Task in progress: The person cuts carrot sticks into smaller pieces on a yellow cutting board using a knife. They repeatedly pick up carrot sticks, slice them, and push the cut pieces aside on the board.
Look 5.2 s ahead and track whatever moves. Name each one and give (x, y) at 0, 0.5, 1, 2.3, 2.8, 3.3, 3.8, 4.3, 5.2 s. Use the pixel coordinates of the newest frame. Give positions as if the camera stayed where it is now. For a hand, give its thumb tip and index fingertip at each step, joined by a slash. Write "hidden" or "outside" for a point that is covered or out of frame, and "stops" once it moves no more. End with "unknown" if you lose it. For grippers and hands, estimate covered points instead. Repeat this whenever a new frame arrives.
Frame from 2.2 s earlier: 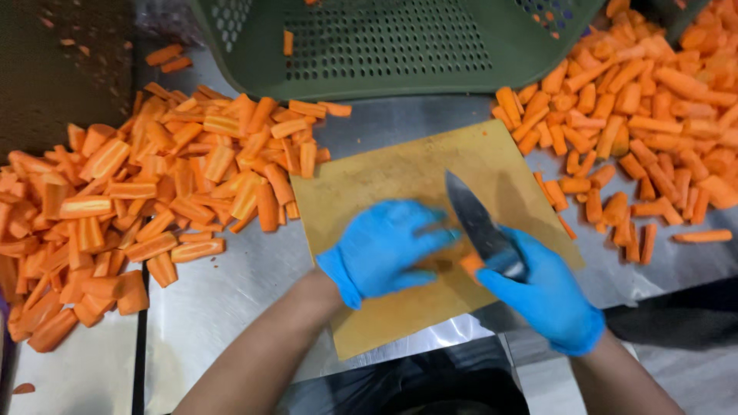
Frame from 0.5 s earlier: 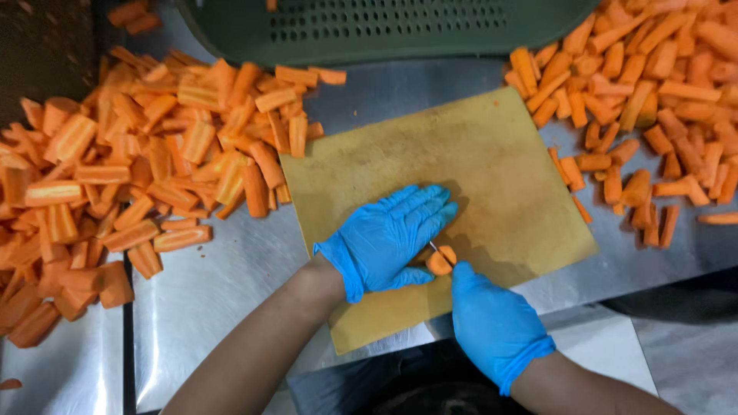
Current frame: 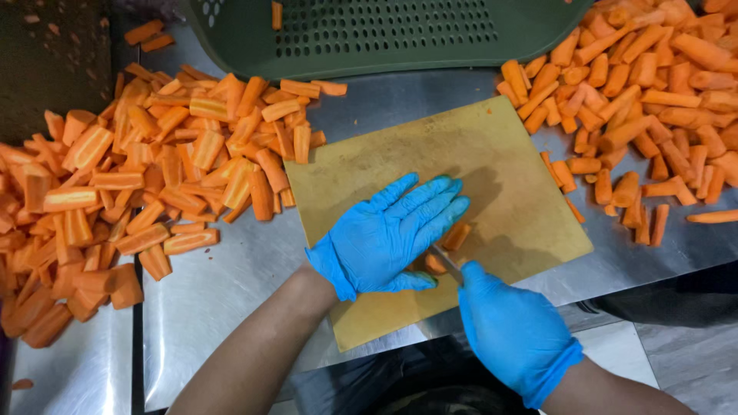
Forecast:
kitchen knife: (445, 262) (447, 269) (431, 260) (589, 113) (600, 100) (454, 227) (443, 241) (463, 276) (453, 264)
left hand: (436, 290)/(459, 203) (430, 294)/(464, 206) (436, 294)/(446, 190) (372, 203)/(378, 166) (377, 207)/(383, 173) (438, 287)/(448, 251) (433, 286)/(428, 254) (457, 266)/(467, 208) (435, 320)/(465, 204)
right hand: (468, 298)/(475, 286) (471, 312)/(474, 289) (459, 299)/(460, 285) (575, 154)/(608, 137) (583, 138)/(612, 123) (461, 276)/(460, 252) (463, 292)/(472, 275) (471, 306)/(481, 298) (473, 293)/(480, 277)

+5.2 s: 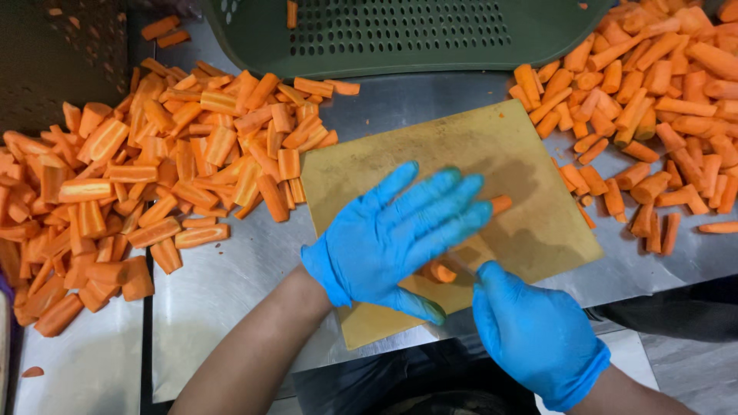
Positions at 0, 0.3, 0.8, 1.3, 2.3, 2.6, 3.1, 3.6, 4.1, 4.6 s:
kitchen knife: (460, 266) (455, 275) (450, 283) (444, 272) (532, 184) (435, 157) (570, 123) (594, 78) (469, 217) (456, 236)
carrot piece: (439, 272) (439, 272) (439, 272) (439, 272) (439, 272) (403, 187) (325, 137) hidden hidden hidden
slender carrot piece: hidden hidden hidden hidden hidden hidden hidden hidden (466, 250) (445, 257)
left hand: (442, 321)/(476, 206) (420, 250)/(462, 199) (421, 310)/(464, 233) (426, 311)/(470, 218) (407, 199)/(383, 139) (427, 263)/(430, 240) (317, 142)/(328, 120) (376, 190)/(383, 164) (458, 269)/(464, 252) (444, 273)/(443, 256)
right hand: (479, 296)/(486, 280) (479, 302)/(484, 290) (483, 305)/(480, 297) (468, 307)/(473, 295) (524, 230)/(545, 201) (434, 198)/(432, 178) (553, 158)/(573, 143) (564, 106)/(587, 97) (470, 268)/(467, 243) (474, 282)/(484, 260)

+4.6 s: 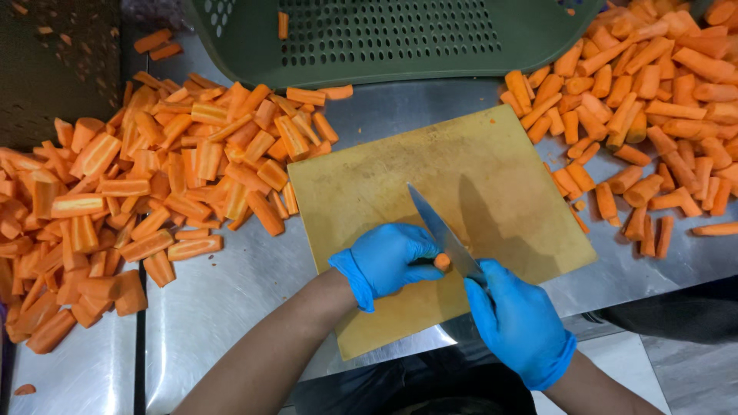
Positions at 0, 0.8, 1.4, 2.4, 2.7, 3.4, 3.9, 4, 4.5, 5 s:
kitchen knife: (452, 242) (447, 242) (453, 266) (467, 214) (457, 192) (455, 225) (448, 222) (449, 217) (440, 224) (445, 231)
slender carrot piece: (442, 263) (449, 263) (453, 263) (444, 231) (441, 222) (434, 247) (439, 234) stops
left hand: (441, 279)/(440, 263) (447, 283)/(431, 269) (435, 272)/(460, 213) (438, 257)/(454, 222) (429, 239)/(437, 219) (418, 242)/(417, 231) (418, 239)/(421, 230) (415, 237)/(422, 229) (414, 238)/(420, 230) (423, 242)/(424, 214)
right hand: (471, 287)/(480, 266) (472, 293)/(483, 292) (476, 299)/(480, 290) (472, 256)/(486, 223) (457, 241)/(459, 208) (473, 266)/(481, 252) (474, 256)/(485, 240) (476, 253)/(488, 238) (468, 255)/(477, 241) (460, 253)/(474, 245)

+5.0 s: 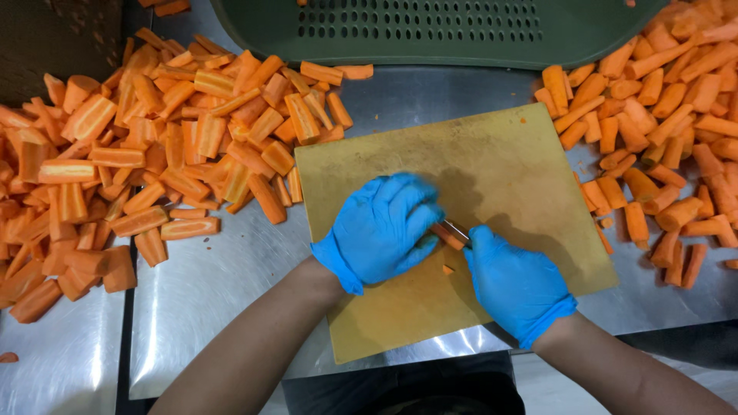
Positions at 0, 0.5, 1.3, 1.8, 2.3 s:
kitchen knife: (454, 229) (462, 224) (532, 196) (537, 200) (537, 200)
slender carrot piece: (449, 236) (452, 239) (307, 121) hidden hidden
left hand: (431, 242)/(436, 213) (439, 238)/(468, 185) (283, 136)/(295, 96) (340, 161)/(352, 132) (360, 177)/(373, 155)
right hand: (468, 255)/(484, 249) (476, 248)/(480, 237) (558, 243)/(565, 210) (587, 162)/(603, 144) (583, 136)/(608, 113)

